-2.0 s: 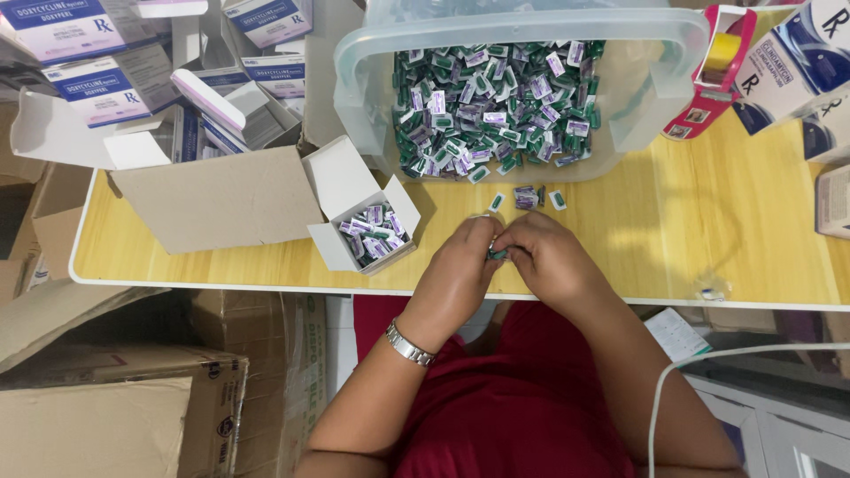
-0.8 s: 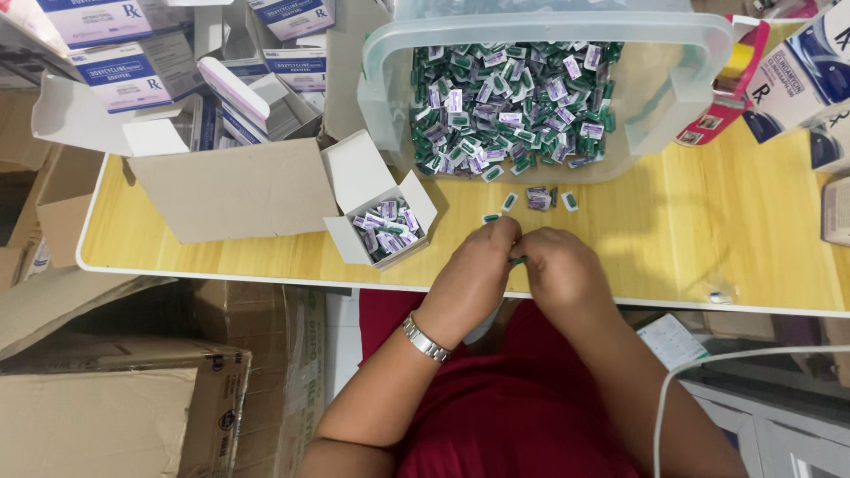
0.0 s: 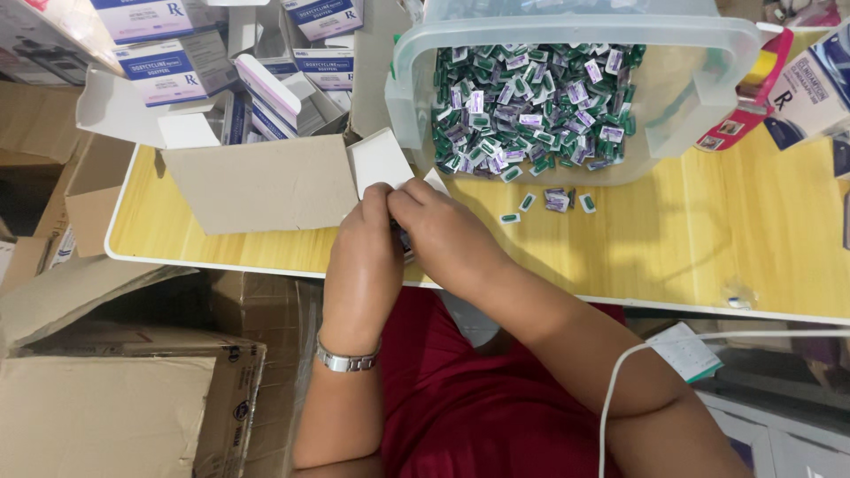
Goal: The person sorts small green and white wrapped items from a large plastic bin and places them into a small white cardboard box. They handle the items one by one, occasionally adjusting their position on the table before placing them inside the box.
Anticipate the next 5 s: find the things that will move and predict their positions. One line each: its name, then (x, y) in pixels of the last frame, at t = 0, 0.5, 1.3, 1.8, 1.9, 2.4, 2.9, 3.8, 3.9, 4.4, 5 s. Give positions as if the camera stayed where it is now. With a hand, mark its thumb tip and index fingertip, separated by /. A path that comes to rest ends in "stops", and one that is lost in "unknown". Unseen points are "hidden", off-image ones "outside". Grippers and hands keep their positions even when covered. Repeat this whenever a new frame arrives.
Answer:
green and white wrapped capsule: (527, 202) (527, 202) (529, 220) (533, 209) hidden hidden hidden hidden hidden hidden hidden
green and white wrapped capsule: (587, 203) (582, 204) (547, 223) (554, 227) (556, 227) (580, 217) (562, 225) (408, 213) hidden hidden hidden
purple and white wrapped capsule: (556, 200) (556, 200) (547, 220) hidden hidden hidden hidden hidden hidden hidden hidden
left hand: (388, 228)/(389, 195) (527, 245)/(534, 226) (525, 228)/(523, 211) (524, 220)/(530, 206) (526, 219)/(534, 206) (530, 229)/(544, 213) (536, 222)/(545, 217) (391, 210)/(389, 205) (393, 212)/(392, 197) (520, 250)/(520, 240) (506, 238)/(496, 192)
right hand: (411, 223)/(396, 209) (566, 218)/(570, 189) (540, 234)/(546, 215) (548, 231)/(548, 221) (549, 230)/(549, 219) (569, 224)/(576, 216) (562, 229)/(561, 222) (409, 228)/(406, 200) (414, 231)/(412, 202) (514, 191)/(502, 158) (563, 214)/(549, 191)

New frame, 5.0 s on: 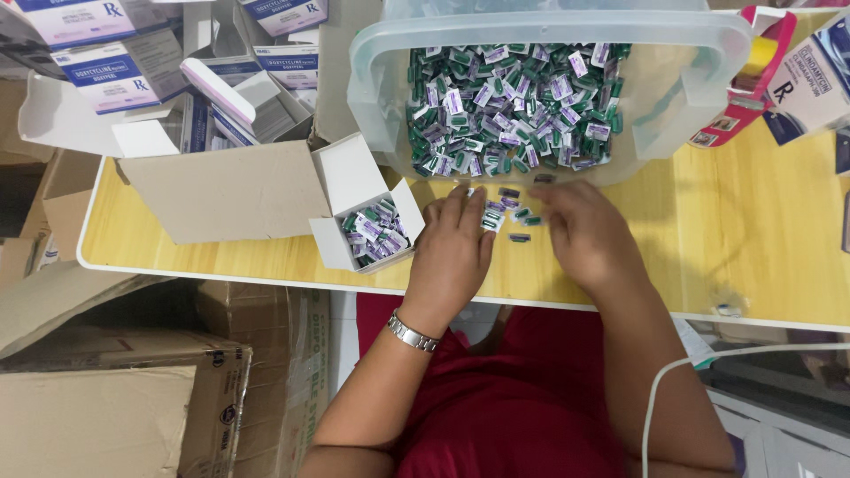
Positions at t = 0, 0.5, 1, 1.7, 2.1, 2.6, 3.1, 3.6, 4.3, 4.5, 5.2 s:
left hand: (491, 237)/(480, 189) (494, 246)/(493, 214) (496, 248)/(501, 211) (500, 238)/(502, 226) (496, 235)/(490, 235) (423, 248)/(410, 257) (365, 228)/(368, 215) (485, 229)/(485, 189) (528, 252)/(521, 192) (536, 248)/(541, 194) (524, 233)/(526, 227)
right hand: (549, 212)/(534, 188) (525, 250)/(530, 217) (518, 250)/(517, 231) (524, 237)/(527, 222) (535, 225)/(537, 211) (477, 202)/(469, 183) (458, 173)/(450, 163) (509, 211)/(521, 183) (552, 229)/(540, 184) (576, 197)/(570, 172) (546, 228)/(554, 220)

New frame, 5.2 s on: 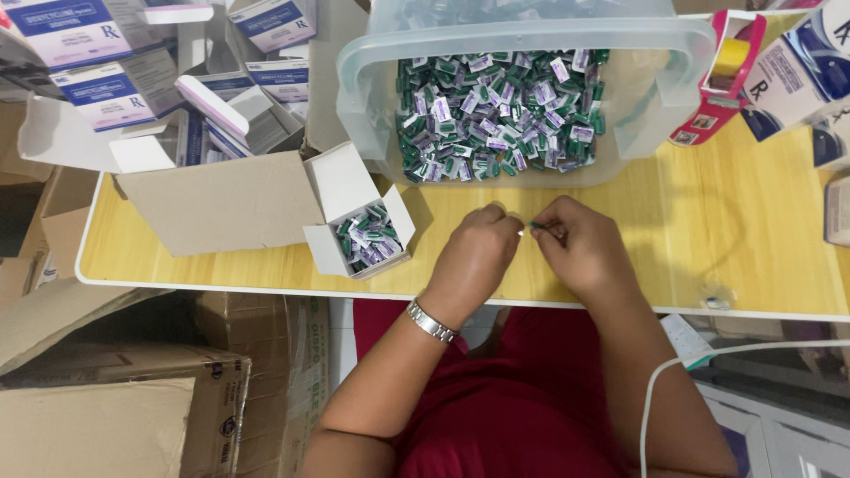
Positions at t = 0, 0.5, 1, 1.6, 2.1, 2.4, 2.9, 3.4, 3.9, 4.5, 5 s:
green and white wrapped capsule: (537, 226) (503, 209) (371, 215) hidden hidden hidden hidden hidden hidden hidden hidden
green and white wrapped capsule: hidden hidden hidden hidden hidden (519, 227) (516, 237) (515, 239) (516, 246) (509, 250) (516, 249)
left hand: (514, 237)/(516, 231) (500, 227)/(496, 216) (366, 227)/(363, 212) (489, 271)/(485, 263) (486, 250)/(485, 223) (496, 241)/(490, 205) (503, 263)/(495, 220) (505, 263)/(506, 237) stops
right hand: (536, 231)/(544, 223) (504, 221)/(512, 208) (386, 231)/(380, 223) (529, 177)/(524, 145) (522, 228)/(519, 214) (558, 225)/(549, 209) (519, 253)/(517, 225) (523, 256)/(525, 234) (520, 255)/(523, 239) (523, 254)/(524, 240) (527, 252)/(524, 238)

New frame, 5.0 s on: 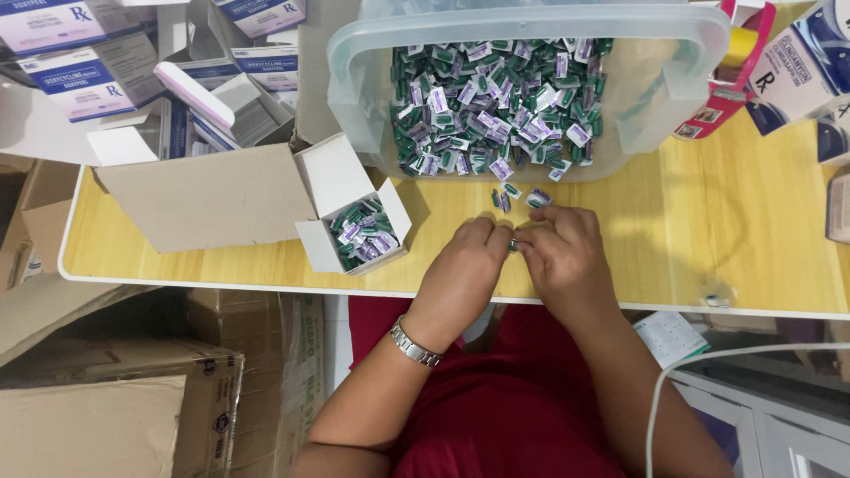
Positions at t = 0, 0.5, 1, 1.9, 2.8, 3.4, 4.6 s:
green and white wrapped capsule: (513, 244) (503, 246) (496, 237) (508, 238) hidden hidden hidden
green and white wrapped capsule: (538, 199) (538, 199) (538, 199) (538, 199) (538, 199) (536, 201) (528, 229)
left hand: (496, 256)/(505, 234) (489, 247)/(493, 228) (484, 249)/(490, 229) (492, 253)/(497, 237) (356, 243)/(345, 213) (517, 218)/(511, 189) (513, 242)/(529, 212)
right hand: (523, 247)/(520, 232) (521, 244)/(506, 232) (499, 257)/(502, 241) (514, 247)/(510, 228) (426, 254)/(409, 241) (534, 219)/(545, 193) (532, 240)/(532, 223)

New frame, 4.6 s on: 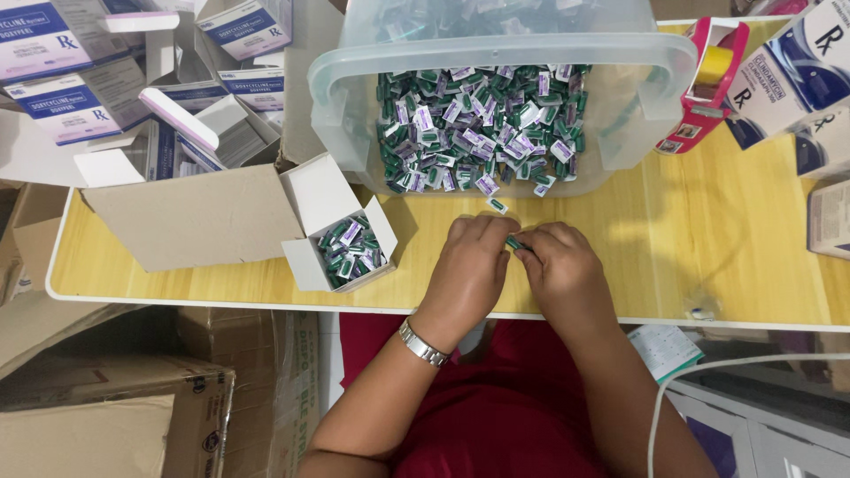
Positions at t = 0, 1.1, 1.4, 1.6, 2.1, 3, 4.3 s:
green and white wrapped capsule: (515, 243) (333, 238) hidden hidden hidden hidden hidden
left hand: (501, 256)/(516, 226) (337, 250)/(326, 229) (350, 255)/(335, 222) (362, 254)/(339, 222) (482, 266)/(485, 251) (497, 264)/(494, 231) (465, 249)/(461, 232)
right hand: (520, 253)/(520, 237) (353, 239)/(335, 224) (375, 233)/(367, 221) (482, 179)/(472, 146) (524, 226)/(516, 207) (520, 250)/(515, 221) (495, 248)/(496, 231)

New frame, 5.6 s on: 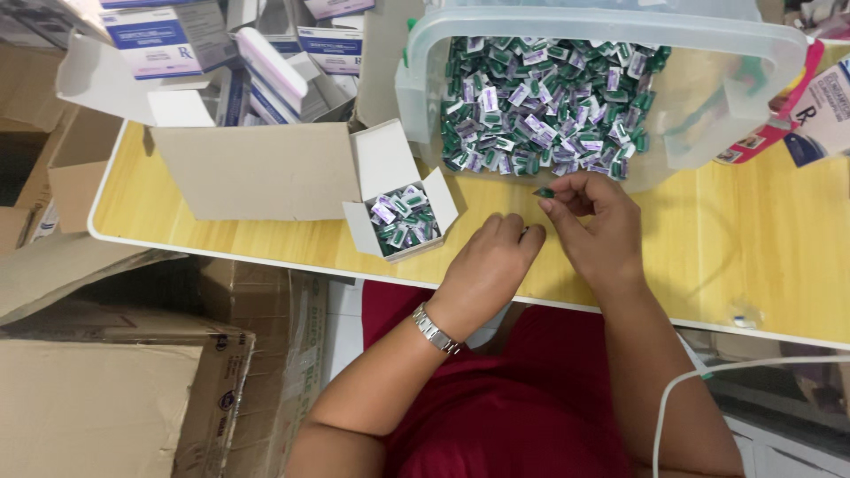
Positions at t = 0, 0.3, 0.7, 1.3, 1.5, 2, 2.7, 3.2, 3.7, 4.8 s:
green and white wrapped capsule: hidden (585, 236) (585, 236) (585, 236) (585, 236) (585, 236) (585, 236) (585, 236) (548, 227) hidden
green and white wrapped capsule: hidden hidden (551, 194) (551, 194) (544, 201) (554, 217) (554, 229) (552, 235) (524, 246) hidden
left hand: (520, 256)/(532, 239) (435, 255)/(447, 226) (410, 226)/(408, 199) (535, 250)/(546, 213) (531, 238)/(538, 197) (537, 244)/(551, 200) (540, 246)/(550, 209) (543, 243)/(550, 228) (521, 255)/(520, 240) (526, 255)/(528, 245)
right hand: (545, 201)/(557, 186) (477, 205)/(486, 188) (430, 228)/(433, 192) (568, 235)/(553, 202) (598, 219)/(582, 175) (600, 204)/(579, 167) (609, 228)/(587, 200) (571, 245)/(571, 228) (544, 235)/(544, 221) (559, 203)/(560, 157)

